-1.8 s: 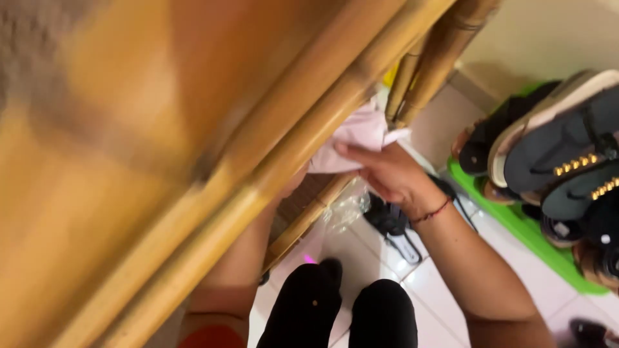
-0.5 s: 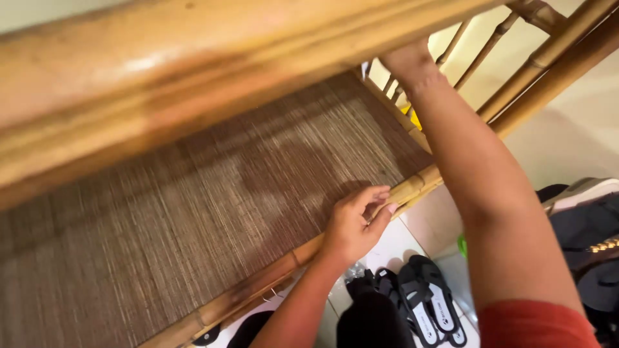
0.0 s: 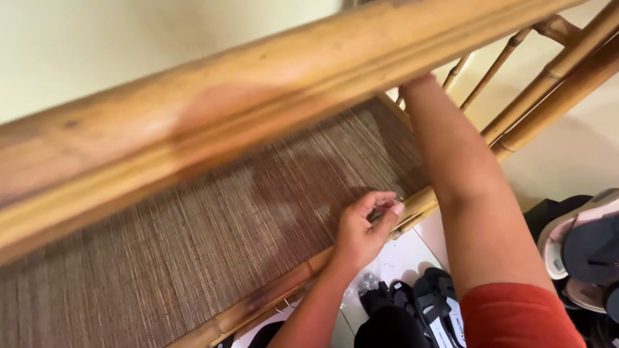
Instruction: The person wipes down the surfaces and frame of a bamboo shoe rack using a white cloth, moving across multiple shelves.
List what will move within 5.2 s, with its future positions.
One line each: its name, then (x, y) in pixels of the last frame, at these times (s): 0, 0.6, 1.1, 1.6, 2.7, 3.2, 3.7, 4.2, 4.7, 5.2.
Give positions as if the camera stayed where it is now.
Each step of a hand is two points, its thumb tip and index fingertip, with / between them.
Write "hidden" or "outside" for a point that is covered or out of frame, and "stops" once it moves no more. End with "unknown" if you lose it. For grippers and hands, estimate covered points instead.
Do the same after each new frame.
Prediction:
white cloth: (391, 89) (401, 104) (419, 99) (454, 91) (506, 106) (505, 100) (526, 143) (565, 149) (467, 201) (429, 234)
left hand: (398, 208)/(395, 197) (401, 207)/(394, 198) (407, 209)/(400, 199) (419, 218)/(408, 199) (439, 241)/(427, 208) (435, 246)/(431, 211) (436, 243)/(426, 207) (437, 241)/(432, 204) (440, 234)/(435, 203) (440, 237)/(437, 199)
right hand: (377, 29)/(378, 13) (408, 93)/(405, 74) (423, 103)/(421, 91) (462, 95)/(461, 80) (545, 94)/(539, 85) (535, 76)/(531, 65) (492, 168)/(501, 143) (547, 154)/(560, 138) (455, 219)/(469, 203) (419, 243)/(423, 229)

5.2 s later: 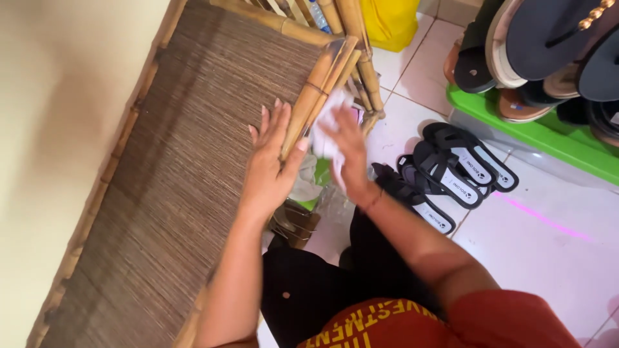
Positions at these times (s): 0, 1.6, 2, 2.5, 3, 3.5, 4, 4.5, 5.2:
white cloth: (330, 130) (355, 126) (375, 114) (387, 110) (416, 76) (386, 95) (403, 91) (244, 192) outside
left hand: (306, 143)/(286, 105) (291, 145)/(297, 117) (290, 142)/(295, 115) (288, 140)/(295, 114) (286, 143)/(292, 115) (283, 147)/(283, 119) (258, 158)/(238, 124) outside outside
right hand: (326, 145)/(319, 131) (363, 137)/(365, 116) (373, 117)/(385, 97) (373, 110)/(373, 100) (392, 91)/(395, 82) (376, 104)/(373, 101) (386, 109)/(380, 95) (233, 212)/(230, 181) outside

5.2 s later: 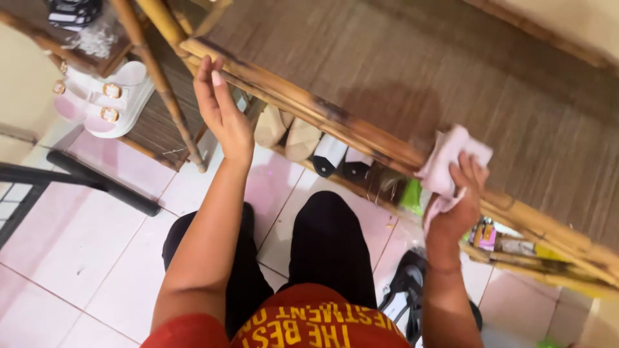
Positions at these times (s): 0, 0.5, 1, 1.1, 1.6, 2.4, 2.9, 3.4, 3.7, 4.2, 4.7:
white cloth: (453, 162) (302, 68) (225, 23) (231, 55) (237, 63) (250, 116) (277, 132) (304, 177) (287, 171) (260, 162) (264, 152)
thin clear plastic tag fasteners: (175, 152) (175, 152) (175, 152) (175, 152) (175, 152) (175, 152) (175, 152) (133, 102) (126, 109) (114, 120) (101, 133)
left hand: (219, 74)/(212, 53) (192, 79)/(197, 67) (130, 88)/(140, 73) (117, 96)/(128, 78) (102, 83)/(120, 65) (109, 73)/(117, 66) (214, 131)/(212, 123) (212, 134)/(212, 111) (210, 129)/(210, 114) (165, 139)/(167, 139) (153, 160)/(158, 162)
right hand: (440, 173)/(448, 159) (304, 82)/(298, 63) (227, 46)/(206, 28) (233, 75)/(214, 61) (233, 72)/(234, 71) (254, 110)/(253, 93) (283, 138)/(286, 128) (297, 181)/(296, 171) (263, 188)/(259, 183) (253, 155)/(261, 156) (263, 152)/(265, 146)

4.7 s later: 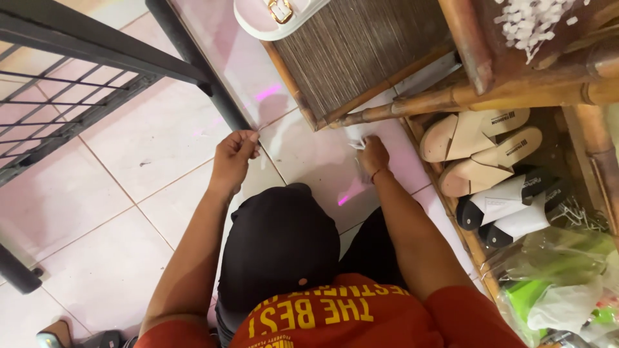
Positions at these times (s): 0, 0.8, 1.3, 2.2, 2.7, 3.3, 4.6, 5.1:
white cloth: (358, 147) (375, 113) (392, 13) (400, 187) (402, 203) (375, 45) (321, 160) (375, 122)
thin clear plastic tag fasteners: (262, 155) (247, 55) outside hidden hidden hidden hidden hidden
left hand: (255, 136)/(259, 138) (267, 48)/(274, 44) (285, 5)/(295, 10) outside outside (180, 89)/(138, 62) (192, 70)/(153, 44) (223, 71)/(187, 40)
right hand: (357, 147)/(362, 140) (357, 109)/(358, 105) outside (422, 145)/(406, 152) (398, 209)/(377, 187) (365, 37)/(376, 21) (327, 161)/(321, 148) (376, 125)/(368, 114)

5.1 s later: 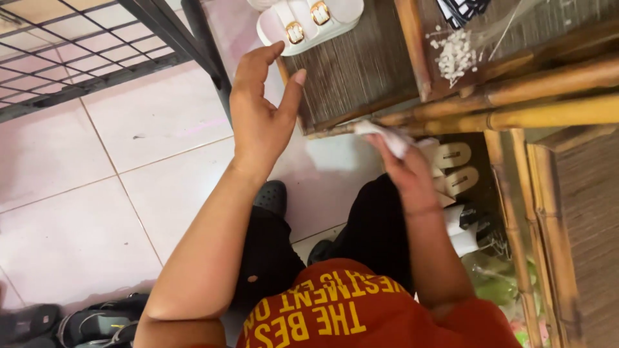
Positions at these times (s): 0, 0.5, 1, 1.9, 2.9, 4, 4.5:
white cloth: (385, 137) (396, 94) (334, 115) (439, 124) (389, 122) (382, 139) (370, 150)
left hand: (301, 74)/(282, 44) (321, 60)/(303, 28) (322, 55)/(301, 24) (355, 50)/(339, 17) (348, 60)/(334, 25) (376, 99)/(364, 68) (454, 204)/(437, 149)
right hand: (386, 140)/(380, 128) (378, 120)/(378, 102) (320, 134)/(311, 124) (433, 128)/(426, 109) (398, 119)/(400, 111) (366, 160)/(361, 147) (448, 179)/(430, 131)

